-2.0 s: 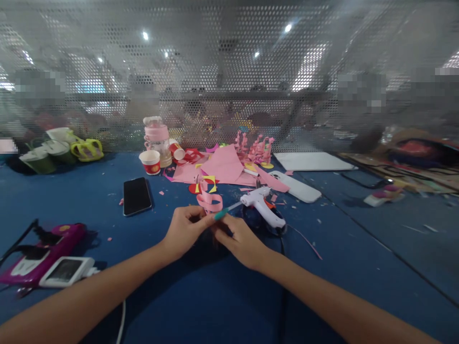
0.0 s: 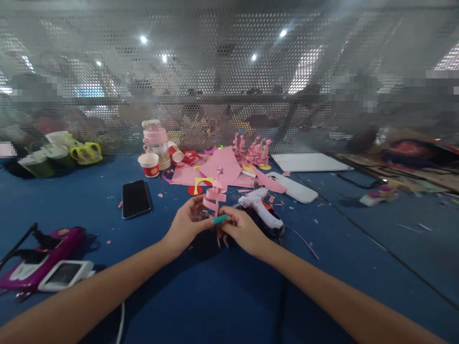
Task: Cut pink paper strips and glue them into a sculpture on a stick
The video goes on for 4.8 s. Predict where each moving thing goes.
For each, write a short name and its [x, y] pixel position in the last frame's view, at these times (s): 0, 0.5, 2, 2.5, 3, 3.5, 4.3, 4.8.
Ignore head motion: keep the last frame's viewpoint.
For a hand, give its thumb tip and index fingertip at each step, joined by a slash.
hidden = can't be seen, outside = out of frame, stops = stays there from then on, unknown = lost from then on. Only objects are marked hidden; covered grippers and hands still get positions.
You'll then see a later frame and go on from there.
pink paper strip sculpture on a stick with teal base: [215, 198] [216, 197] [213, 200] [214, 198] [208, 196] [187, 179] [194, 186] [199, 189]
left hand: [218, 220]/[209, 199] [216, 218]/[207, 195] [216, 222]/[207, 194] [220, 222]/[213, 207] [216, 213]/[206, 202] [192, 193]/[179, 181] [200, 201]/[189, 191] [202, 202]/[192, 191]
right hand: [218, 226]/[218, 224] [213, 223]/[218, 223] [208, 227]/[214, 225] [208, 224]/[213, 221] [206, 221]/[208, 222] [207, 221]/[211, 223] [226, 205]/[226, 202] [249, 208]/[260, 200]

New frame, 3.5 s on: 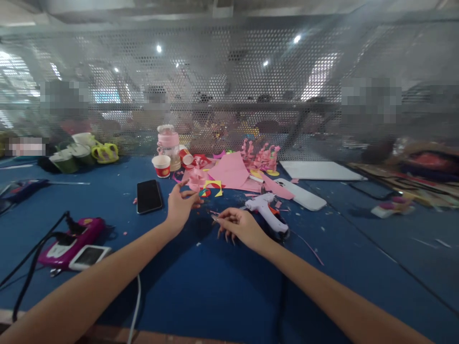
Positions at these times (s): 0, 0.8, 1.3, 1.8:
pink paper strip sculpture on a stick with teal base: [196, 180] [204, 186] [208, 189] [191, 179]
left hand: [201, 193]/[189, 181] [209, 201]/[199, 191] [211, 202]/[201, 191] [199, 196]/[187, 187]
right hand: [214, 219]/[218, 222] [234, 205]/[234, 203] [255, 211]/[267, 203] unknown

